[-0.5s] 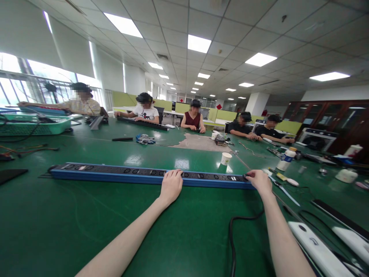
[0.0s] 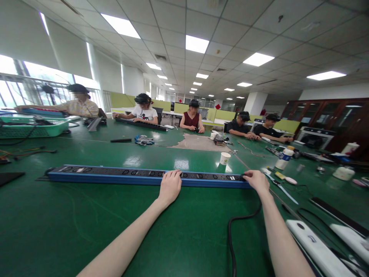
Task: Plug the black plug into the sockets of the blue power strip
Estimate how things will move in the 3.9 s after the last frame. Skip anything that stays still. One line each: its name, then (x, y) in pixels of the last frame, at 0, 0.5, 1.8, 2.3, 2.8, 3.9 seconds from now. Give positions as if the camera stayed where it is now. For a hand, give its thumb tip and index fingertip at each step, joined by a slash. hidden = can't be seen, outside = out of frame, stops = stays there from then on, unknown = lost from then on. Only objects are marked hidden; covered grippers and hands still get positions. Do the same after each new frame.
black plug with cord: (244, 177) (258, 170) (252, 177) (259, 177) (257, 178) (255, 179)
right hand: (245, 176)/(245, 174) (260, 169)/(261, 167) (257, 178)/(254, 173) (264, 178)/(262, 173) unknown

